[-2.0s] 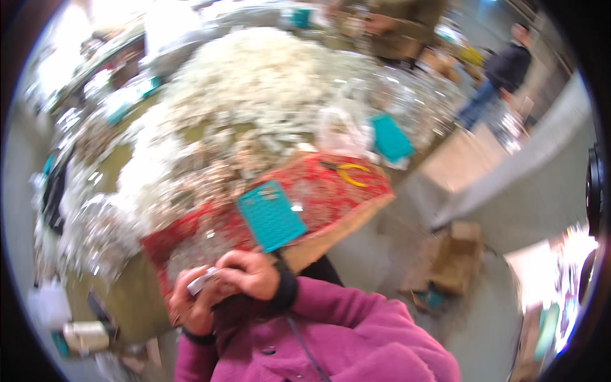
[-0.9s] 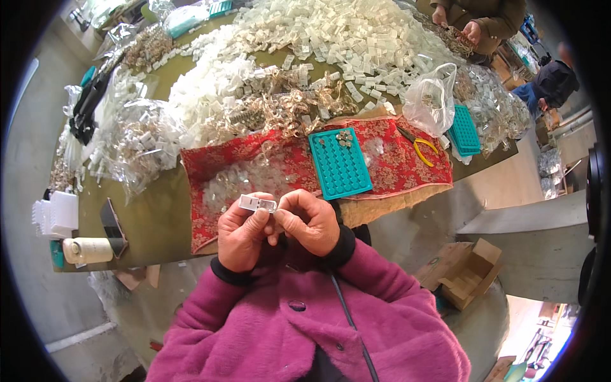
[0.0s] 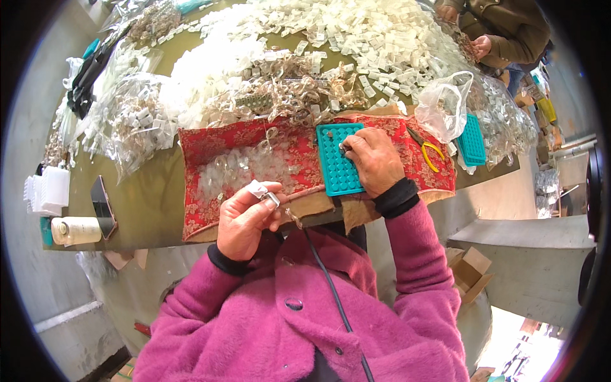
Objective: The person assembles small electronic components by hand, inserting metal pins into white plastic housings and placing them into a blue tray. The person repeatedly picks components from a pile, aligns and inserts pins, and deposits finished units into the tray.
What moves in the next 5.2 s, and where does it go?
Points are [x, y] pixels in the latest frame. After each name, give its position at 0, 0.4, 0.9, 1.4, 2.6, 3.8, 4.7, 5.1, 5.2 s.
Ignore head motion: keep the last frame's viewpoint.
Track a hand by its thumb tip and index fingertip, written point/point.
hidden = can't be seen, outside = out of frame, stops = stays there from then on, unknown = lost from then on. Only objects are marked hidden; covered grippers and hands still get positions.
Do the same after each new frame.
white plastic housing with LED wire: [263, 193] [259, 207] [263, 195] [267, 192] [262, 194] [267, 184] [275, 195] [264, 189] [266, 187]
left hand: [268, 203]/[275, 186] [262, 216]/[268, 201] [268, 208]/[274, 192] [274, 206]/[278, 190] [269, 204]/[265, 182] [265, 205]/[272, 189] [275, 217]/[276, 195] [264, 204]/[272, 193] [265, 203]/[273, 193]
right hand: [350, 154]/[349, 143] [349, 152]/[349, 144] [347, 155]/[348, 149] [349, 163]/[347, 154] [277, 201]/[277, 195] [284, 204]/[279, 196] [287, 209]/[278, 199] [334, 165]/[334, 154] [336, 159]/[337, 150]

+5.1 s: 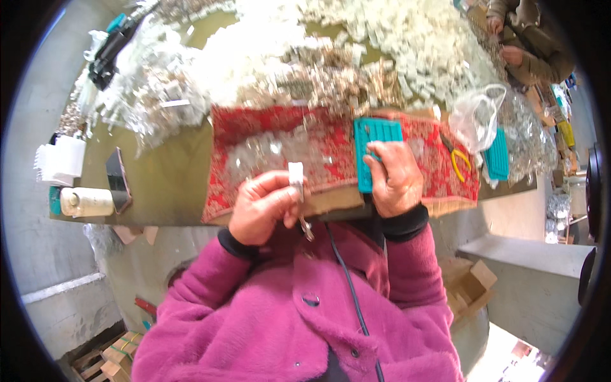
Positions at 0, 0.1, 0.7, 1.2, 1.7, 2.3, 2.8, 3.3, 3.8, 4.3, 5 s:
white plastic housing with LED wire: [296, 177] [298, 175] [301, 178] [305, 177] [308, 180] [311, 178] [303, 186] [298, 175] [307, 183] [298, 176] [304, 179]
left hand: [294, 192]/[303, 182] [295, 192]/[304, 182] [299, 192]/[307, 185] [298, 196]/[308, 182] [299, 197]/[307, 186] [305, 201]/[311, 186] [301, 195]/[309, 187] [299, 198]/[302, 174] [308, 201]/[308, 179] [297, 194]/[302, 176] [305, 200]/[305, 174]
right hand: [368, 160]/[370, 150] [370, 155]/[373, 146] [373, 150]/[376, 146] [319, 206]/[318, 193] [318, 197]/[316, 189] [319, 193]/[315, 188] [324, 193]/[318, 182] [321, 197]/[322, 196] [316, 193]/[318, 201] [322, 185]/[322, 191] [310, 187]/[301, 196]

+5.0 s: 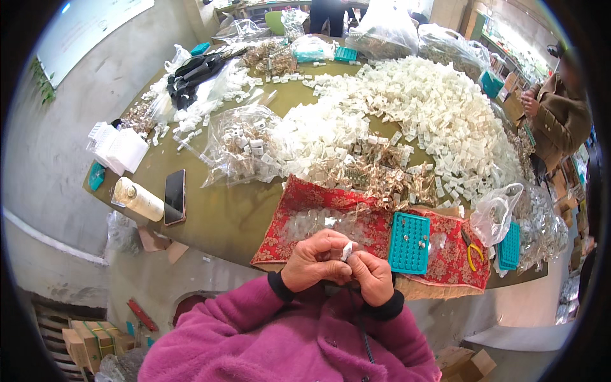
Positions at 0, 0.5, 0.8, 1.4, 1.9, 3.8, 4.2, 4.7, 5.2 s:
white plastic housing with LED wire: [347, 251] [346, 264] [347, 269] [345, 277] [305, 257] [337, 255] [337, 255] [335, 254] [335, 249]
left hand: [344, 267]/[349, 248] [338, 269]/[345, 255] [338, 272]/[346, 259] [341, 290]/[345, 276] [305, 265]/[304, 249] [335, 258]/[334, 245] [332, 259]/[334, 246] [332, 255]/[332, 243] [331, 250]/[333, 237]
right hand: [351, 258]/[341, 265] [355, 263]/[346, 273] [355, 273]/[346, 277] [345, 285]/[344, 291] [345, 250]/[347, 240] [358, 241]/[357, 230] stops

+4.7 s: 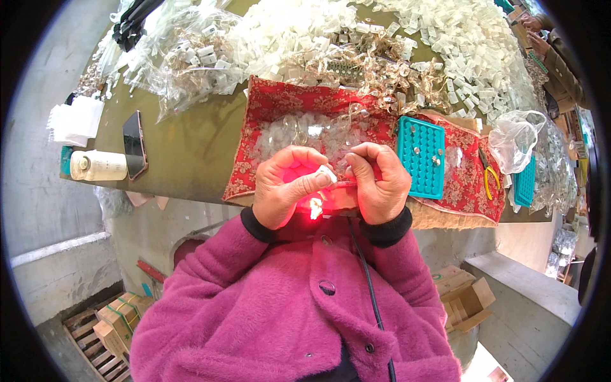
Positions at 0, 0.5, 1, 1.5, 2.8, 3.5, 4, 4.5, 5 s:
left hand: [322, 177]/[321, 160] [319, 170]/[321, 152] [322, 171]/[329, 151] [326, 170]/[334, 151] [331, 175]/[341, 156] [322, 167]/[332, 151] [322, 165]/[335, 155] stops
right hand: [350, 160]/[353, 149] [353, 159]/[352, 145] [351, 158]/[355, 156] [348, 159]/[347, 145] [345, 163]/[350, 144] [350, 161]/[354, 161] [346, 165]/[350, 165] stops

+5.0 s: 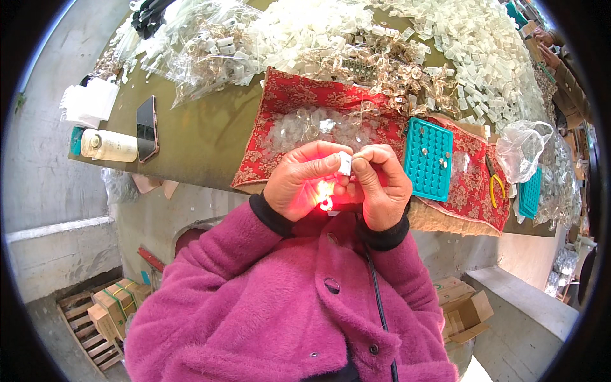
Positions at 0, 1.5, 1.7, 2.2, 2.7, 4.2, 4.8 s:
white plastic housing with LED wire: [345, 163] [309, 142] [232, 65] hidden hidden hidden hidden
small copper LED wire component: hidden hidden hidden [298, 151] hidden [343, 157] [349, 154]
left hand: [329, 155]/[346, 149] [306, 148]/[316, 124] [239, 73]/[232, 50] [291, 125]/[304, 114] [300, 156]/[299, 143] [331, 164]/[335, 154] [307, 128]/[306, 115]

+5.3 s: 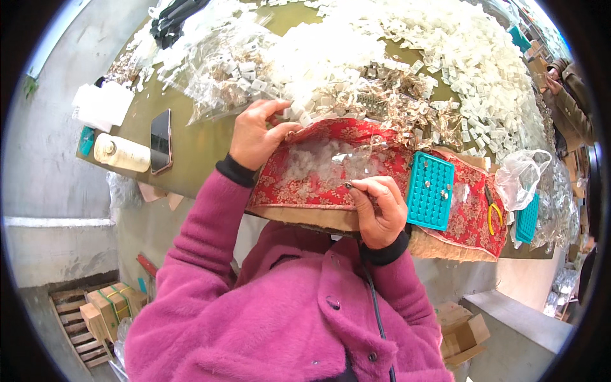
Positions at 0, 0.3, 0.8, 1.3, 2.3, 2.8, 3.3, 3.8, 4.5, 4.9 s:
white hinged plastic housing: hidden [276, 113] [349, 192] [336, 190] [331, 183] [331, 185] [329, 183] [331, 181] [338, 201] [336, 190]
small copper LED wire component: [350, 184] [350, 185] [360, 189] [346, 194] [348, 189] [348, 192] [346, 194] [349, 195] [371, 203] [370, 204]
left hand: [291, 120]/[288, 110] [267, 115]/[268, 107] [336, 193]/[344, 183] [341, 199]/[343, 178] [337, 196]/[340, 176] [341, 197]/[342, 175] [338, 195]/[342, 175] [337, 196]/[341, 176] [343, 201]/[346, 186] [341, 200]/[346, 183]
right hand: [353, 191]/[357, 182] [354, 192]/[358, 183] [360, 195]/[367, 187] [353, 196]/[357, 186] [351, 194]/[358, 186] [348, 195]/[357, 191] [345, 199]/[353, 193] [350, 198]/[356, 192] [350, 197]/[358, 194] [362, 199]/[362, 201]

